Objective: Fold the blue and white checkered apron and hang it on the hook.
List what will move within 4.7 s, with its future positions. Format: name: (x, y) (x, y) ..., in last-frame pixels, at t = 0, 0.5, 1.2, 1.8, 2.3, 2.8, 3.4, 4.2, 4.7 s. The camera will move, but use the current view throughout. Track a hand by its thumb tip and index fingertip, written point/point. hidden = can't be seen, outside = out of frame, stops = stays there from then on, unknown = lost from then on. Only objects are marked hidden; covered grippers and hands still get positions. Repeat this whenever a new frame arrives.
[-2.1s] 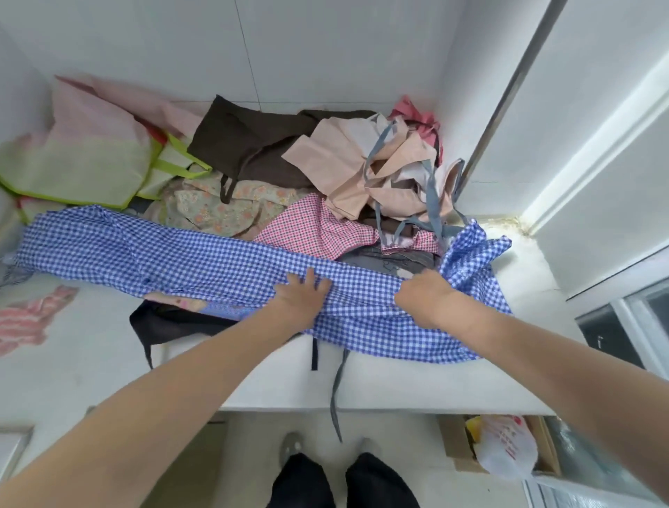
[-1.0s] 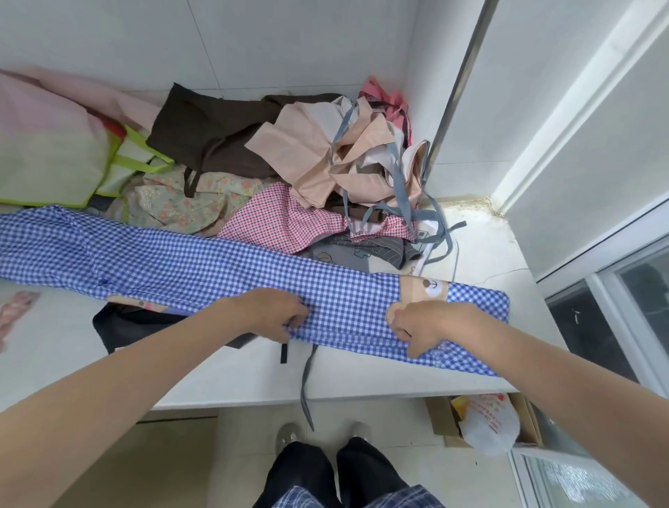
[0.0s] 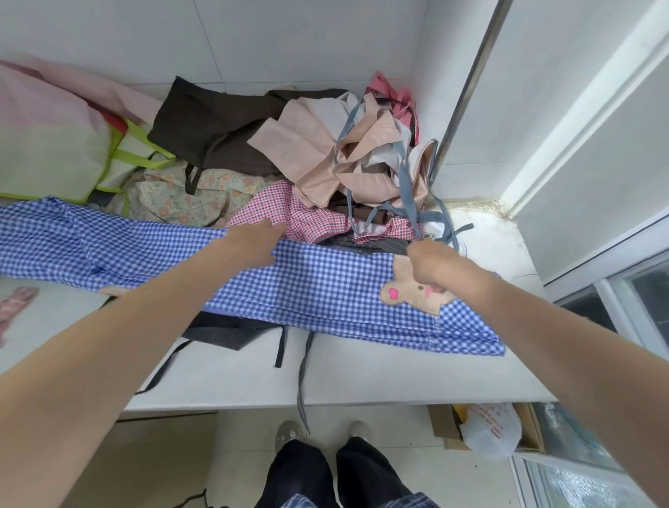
blue and white checkered apron: (246, 278) (240, 272) (239, 277) (239, 274) (241, 274) (235, 275) (225, 274) (205, 275) (220, 270)
left hand: (273, 253)/(279, 230) (328, 315)/(328, 293) (323, 333)/(320, 324) (319, 313)/(323, 303) (310, 294)/(327, 287) (311, 325)/(318, 327) (204, 299)/(215, 273) (146, 285)/(150, 266) (266, 289)/(282, 260)
right hand: (429, 274)/(418, 261) (380, 330)/(377, 317) (381, 357)/(394, 342) (399, 318)/(401, 323) (408, 311)/(386, 307) (337, 283)/(331, 281) (272, 322)/(292, 266) (269, 323)/(298, 299) (276, 318)/(298, 281)

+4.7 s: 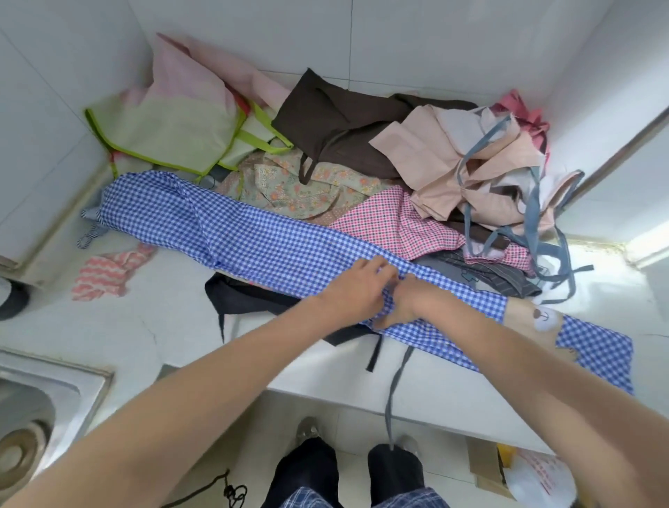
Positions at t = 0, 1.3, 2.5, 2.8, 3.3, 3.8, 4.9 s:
blue and white checkered apron: (329, 264) (383, 288) (368, 284) (365, 285) (364, 284) (354, 284) (337, 282)
left hand: (378, 293)/(395, 266) (610, 404)/(551, 342) (514, 359)/(500, 348) (498, 356)/(525, 327) (491, 360)/(494, 346) (534, 382)/(486, 329) (439, 331)/(412, 326)
right hand: (376, 323)/(395, 288) (567, 309)/(541, 307) (528, 288)/(523, 291) (535, 292)/(519, 289) (541, 315)/(489, 312) (506, 301)/(518, 300) (462, 290)/(462, 279)

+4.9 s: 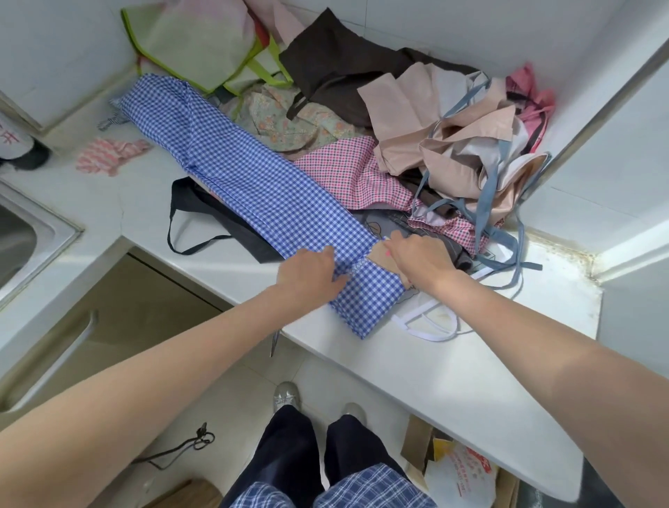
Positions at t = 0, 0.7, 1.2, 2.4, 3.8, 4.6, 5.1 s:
blue and white checkered apron: (267, 199) (266, 196) (258, 187) (257, 191) (253, 199) (257, 201) (260, 199)
left hand: (346, 270)/(327, 261) (319, 316)/(335, 303) (346, 308)/(338, 274) (296, 273)/(308, 257) (276, 253)/(268, 269) (282, 252)/(273, 258) (302, 281)/(302, 266)
right hand: (392, 246)/(398, 239) (422, 271)/(372, 252) (382, 251)/(369, 248) (375, 251)/(341, 232) (343, 287)/(334, 277) (327, 276)/(326, 260) (371, 293)/(330, 258)

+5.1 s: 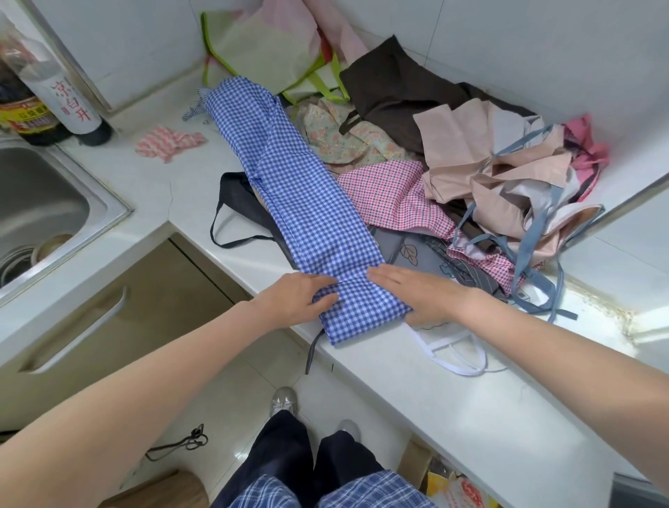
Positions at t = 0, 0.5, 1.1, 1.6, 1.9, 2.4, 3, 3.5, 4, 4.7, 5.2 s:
blue and white checkered apron: (308, 207) (295, 187) (292, 181) (283, 166) (279, 165) (282, 166) (276, 159) (276, 162) (280, 165) (286, 175) (284, 179)
left hand: (338, 293)/(337, 278) (293, 243)/(310, 277) (328, 273)/(328, 240) (266, 205)/(287, 233) (274, 217)/(277, 236) (283, 244)/(271, 207) (286, 236)/(259, 196) (290, 237)/(264, 191) (279, 235)/(276, 193) (293, 221)/(305, 191) (282, 230)/(273, 207)
right hand: (401, 315)/(365, 274) (352, 243)/(371, 254) (359, 271)/(331, 235) (333, 225)/(336, 227) (320, 208)/(338, 219) (325, 206)/(340, 225) (314, 175)/(319, 193) (320, 177)/(324, 188) (331, 190)/(335, 209) (317, 250)/(307, 226) (334, 253)/(307, 223)

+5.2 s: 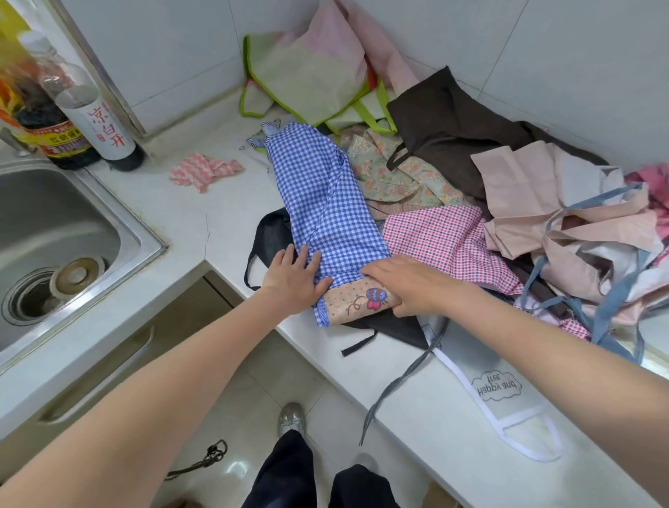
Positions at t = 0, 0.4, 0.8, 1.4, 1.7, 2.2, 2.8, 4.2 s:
blue and white checkered apron: (334, 222) (334, 224) (333, 228) (325, 222) (318, 219) (314, 213) (306, 199) (301, 189)
left hand: (329, 277)/(317, 248) (331, 241)/(314, 244) (314, 246)/(302, 255) (295, 282)/(333, 272) (287, 285)/(307, 277) (335, 267)/(337, 234) (308, 210)/(314, 235) (311, 196)/(324, 199)
right hand: (388, 308)/(359, 272) (376, 324)/(348, 263) (386, 322)/(345, 270) (377, 294)/(354, 281) (350, 246)/(355, 229) (345, 245)/(353, 219) (344, 249)/(350, 249) (336, 231)/(319, 193)

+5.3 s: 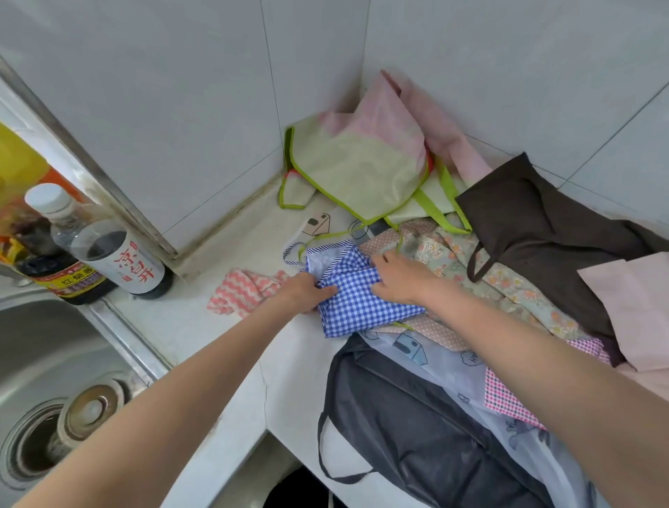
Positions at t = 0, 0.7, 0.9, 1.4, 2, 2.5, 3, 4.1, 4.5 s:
blue and white checkered apron: (358, 293) (379, 306) (409, 321) (442, 335) (427, 359) (426, 365) (426, 361) (441, 356) (472, 220)
left hand: (337, 287)/(320, 297) (323, 226)/(321, 226) (350, 193)/(361, 194) (513, 149)/(512, 125) (420, 321)/(415, 282) (410, 363)/(419, 318) (407, 345)/(405, 311) (428, 325)/(413, 311) (438, 212)/(448, 196)
right hand: (372, 285)/(372, 260) (379, 297)/(371, 285) (408, 308)/(400, 296) (441, 322)/(440, 312) (430, 346)/(427, 337) (403, 310)/(407, 288) (404, 307)/(401, 302) (525, 230)/(529, 259) (533, 305)/(514, 308)

